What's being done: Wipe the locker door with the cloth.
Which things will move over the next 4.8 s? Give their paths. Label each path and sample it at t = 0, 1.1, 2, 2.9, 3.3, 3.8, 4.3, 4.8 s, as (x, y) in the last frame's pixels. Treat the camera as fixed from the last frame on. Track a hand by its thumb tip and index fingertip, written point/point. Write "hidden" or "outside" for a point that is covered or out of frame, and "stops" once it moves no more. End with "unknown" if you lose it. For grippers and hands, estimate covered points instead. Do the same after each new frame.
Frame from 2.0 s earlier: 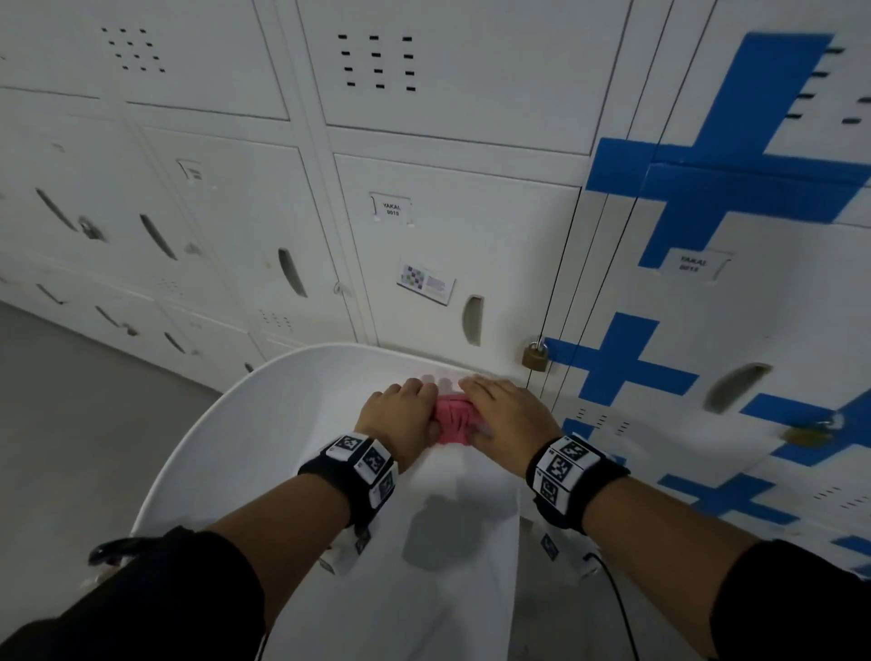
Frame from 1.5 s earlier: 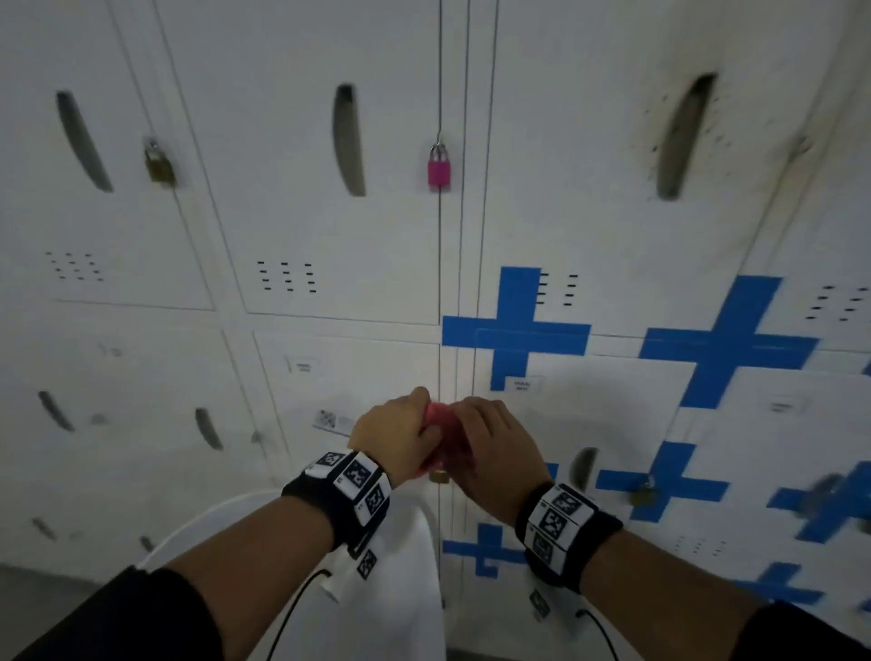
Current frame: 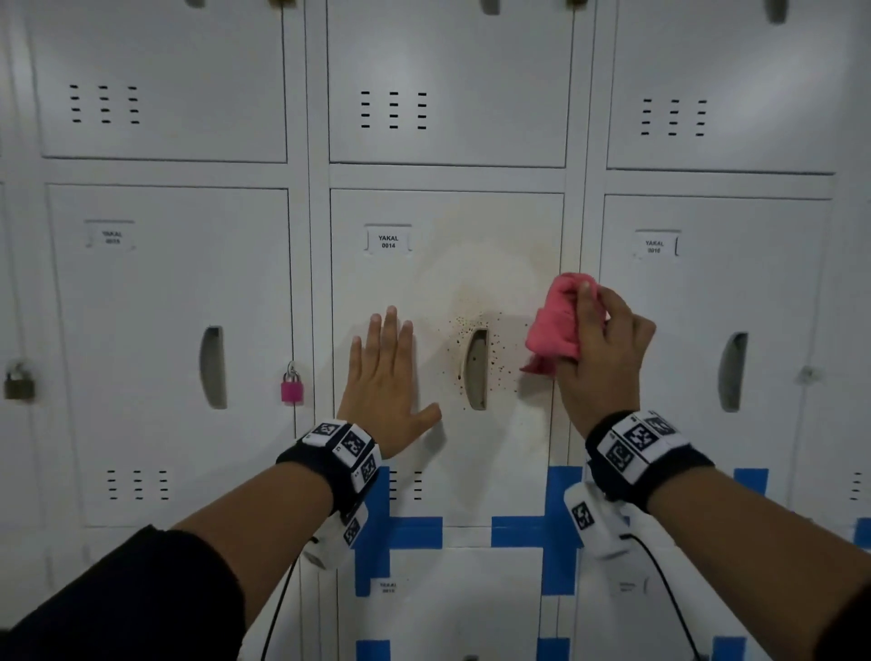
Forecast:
pink cloth: (558, 324) (525, 359) (520, 335) (504, 291) (501, 339) (497, 282) (478, 331) (492, 297)
left hand: (442, 403)/(403, 321) (450, 436)/(388, 326) (451, 435)/(389, 327) (421, 415)/(388, 327) (400, 446)/(387, 338) (408, 431)/(387, 329) stops
right hand: (564, 338)/(592, 283) (522, 377)/(518, 338) (517, 352)/(504, 317) (507, 314)/(495, 263) (505, 356)/(484, 321) (512, 305)/(499, 245) (480, 342)/(456, 319) (505, 313)/(485, 264)

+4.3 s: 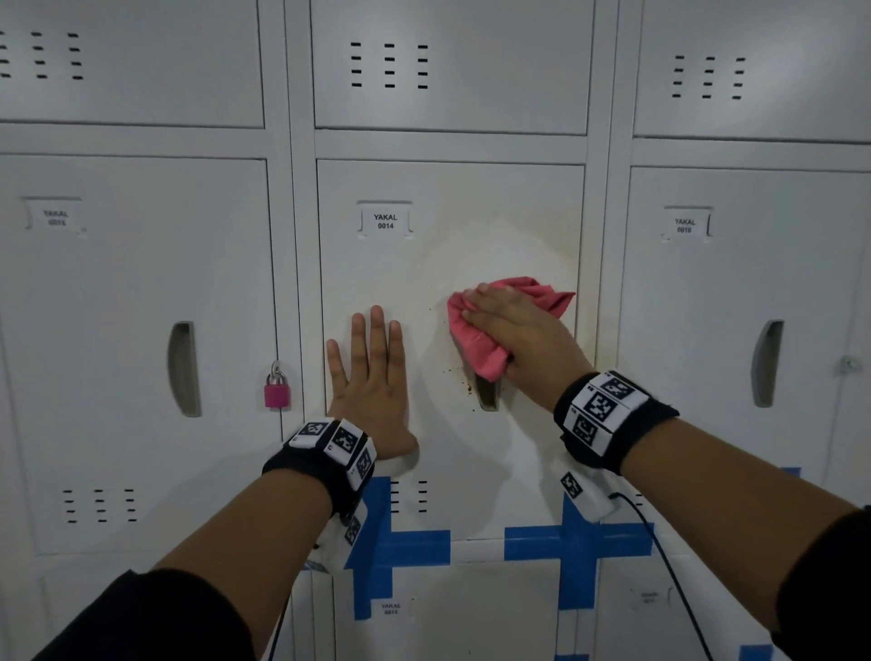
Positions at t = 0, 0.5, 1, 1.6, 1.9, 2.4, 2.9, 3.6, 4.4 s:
pink cloth: (490, 323) (506, 284) (467, 344) (479, 304) (462, 337) (460, 376) (485, 315) (468, 393) (454, 371)
left hand: (412, 436)/(385, 322) (410, 440)/(386, 325) (407, 443)/(385, 324) (408, 437)/(386, 325) (408, 440)/(385, 323) (403, 437)/(384, 324) (410, 441)/(384, 322) (414, 437)/(388, 325) (396, 406)/(390, 322)
right hand: (492, 336)/(465, 310) (520, 302)/(498, 246) (472, 357)/(439, 339) (492, 318)/(463, 273) (468, 352)/(437, 320) (463, 403)/(431, 392) (501, 328)/(474, 282) (473, 432)/(445, 426) (447, 396)/(429, 375)

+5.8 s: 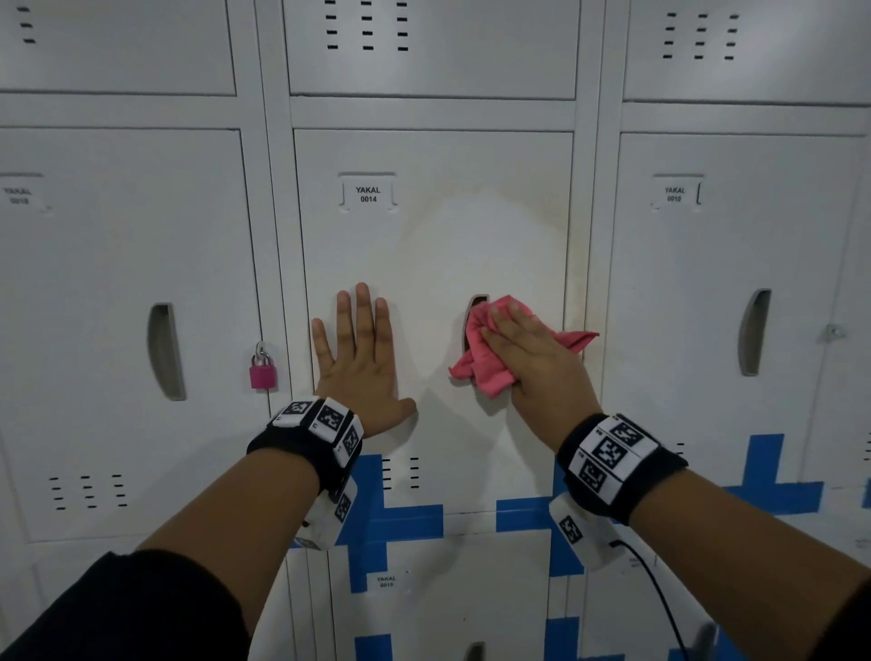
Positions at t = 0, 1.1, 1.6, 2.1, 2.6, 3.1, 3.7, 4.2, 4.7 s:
pink cloth: (498, 346) (491, 352) (526, 308) (506, 350) (490, 410) (517, 365) (482, 423) (490, 311) (475, 390)
left hand: (416, 400)/(376, 300) (432, 409)/(373, 297) (426, 423)/(373, 299) stops
right hand: (512, 360)/(483, 326) (503, 368)/(489, 324) (553, 326)/(539, 258) (517, 367)/(511, 317) (510, 419)/(503, 362) (524, 379)/(522, 334) (490, 440)/(475, 387) (474, 334)/(472, 276) (466, 427)/(433, 402)

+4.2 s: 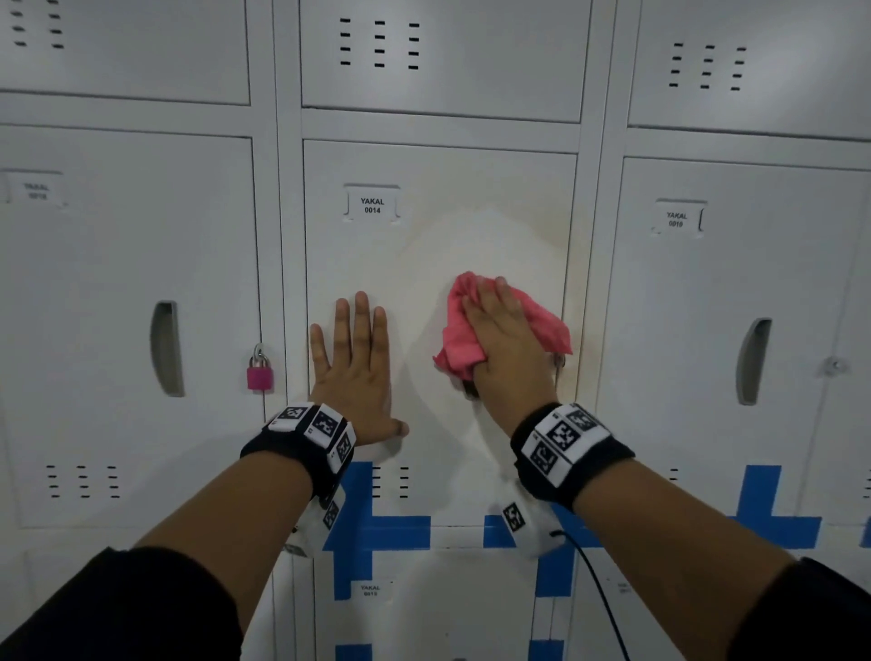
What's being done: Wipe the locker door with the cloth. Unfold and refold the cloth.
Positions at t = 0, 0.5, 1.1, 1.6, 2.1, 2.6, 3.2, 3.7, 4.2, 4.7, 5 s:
pink cloth: (487, 326) (469, 403) (520, 305) (516, 402) (509, 330) (458, 388) (531, 340) (505, 393) (514, 484) (514, 478) (509, 490)
left hand: (418, 429)/(368, 305) (420, 430)/(371, 307) (418, 428)/(370, 306) (418, 430)/(372, 306) (418, 428)/(369, 305) (419, 429)/(372, 306) (418, 429)/(371, 308) (416, 429)/(372, 307) (423, 418)/(387, 316) (512, 454)/(498, 458) (436, 416)/(437, 427)
right hand: (470, 348)/(471, 290) (457, 440)/(426, 413) (512, 332)/(496, 282) (494, 444)/(483, 379) (515, 342)/(513, 291) (447, 426)/(419, 382) (507, 360)/(488, 325) (475, 445)/(478, 371) (528, 428)/(533, 452) (521, 393)/(531, 440) (557, 402)/(564, 431)

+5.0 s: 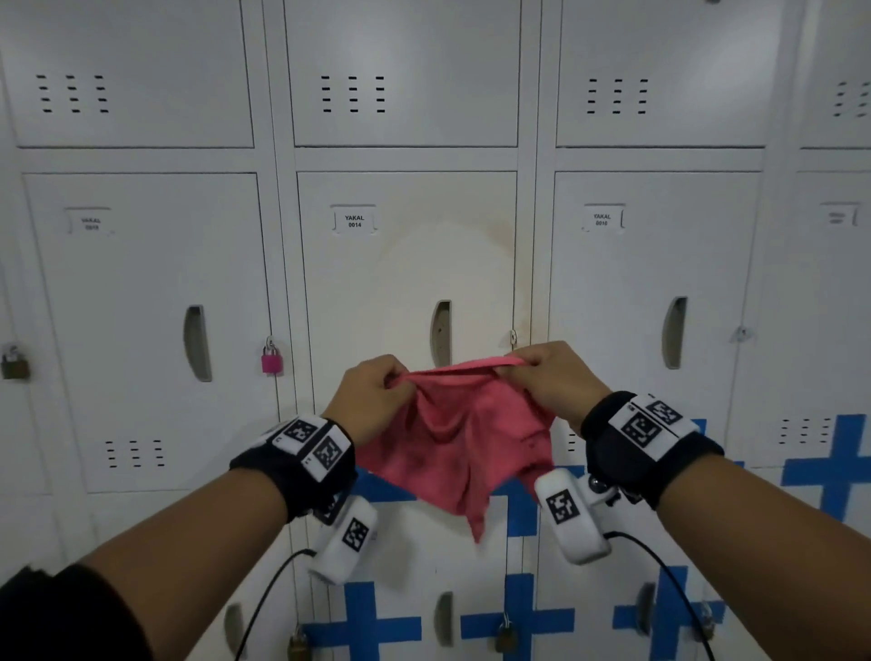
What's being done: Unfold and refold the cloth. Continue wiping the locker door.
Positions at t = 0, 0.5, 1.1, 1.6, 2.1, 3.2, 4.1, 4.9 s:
pink cloth: (463, 433) (453, 448) (444, 446) (464, 439) (466, 398) (444, 324) (440, 324) (504, 383)
left hand: (408, 382)/(408, 390) (415, 367)/(407, 387) (437, 362)/(448, 355) (413, 359)/(415, 359) (431, 383)/(431, 353) (403, 376)/(402, 311) (398, 373)/(401, 310) (397, 389)/(401, 312)
right hand: (497, 366)/(502, 387) (499, 357)/(508, 373) (474, 379)/(473, 374) (456, 362)/(453, 389) (471, 354)/(471, 354) (448, 356)/(445, 323) (454, 344)/(449, 329) (436, 376)/(443, 376)

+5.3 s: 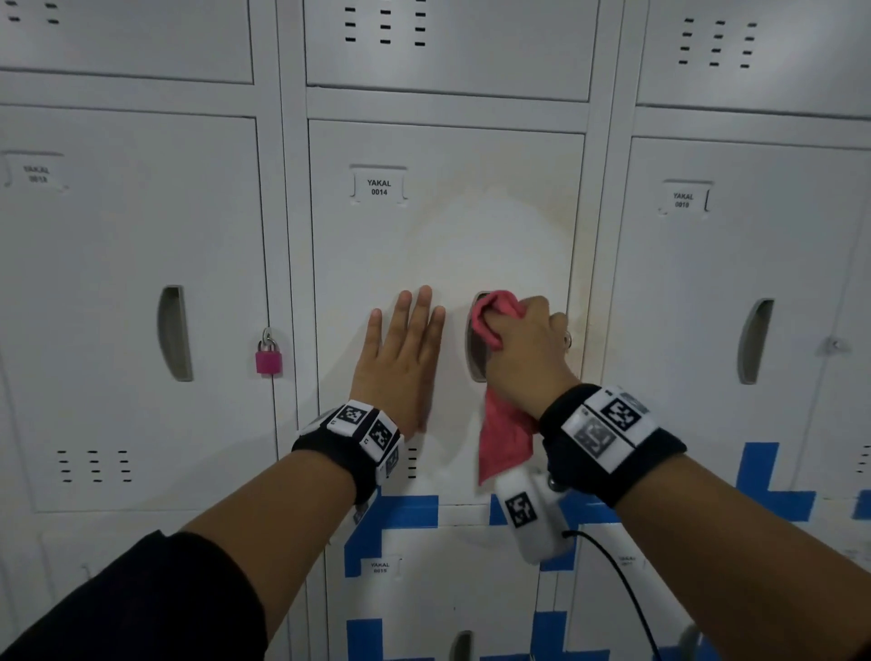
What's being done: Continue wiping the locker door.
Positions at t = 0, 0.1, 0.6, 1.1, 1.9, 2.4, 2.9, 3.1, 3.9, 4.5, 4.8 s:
pink cloth: (501, 388) (488, 380) (484, 368) (479, 317) (490, 373) (497, 340) (496, 358) (491, 291) (518, 307) (476, 404) (444, 443)
left hand: (417, 387)/(431, 304) (417, 395)/(430, 304) (406, 373)/(434, 305) (428, 400)/(432, 304) (417, 392)/(430, 304) (426, 416)/(429, 305) (424, 411)/(428, 304) (426, 420)/(423, 302) (428, 428)/(419, 301) (431, 428)/(419, 301) (429, 420)/(422, 298)
right hand: (499, 352)/(478, 332) (489, 355)/(476, 332) (494, 396)/(479, 376) (504, 326)/(496, 329) (506, 372)/(497, 377) (505, 385)/(503, 341) (500, 404)/(496, 351) (494, 330)/(492, 294) (527, 346)/(510, 312) (457, 463)/(483, 398) (469, 490)/(425, 445)

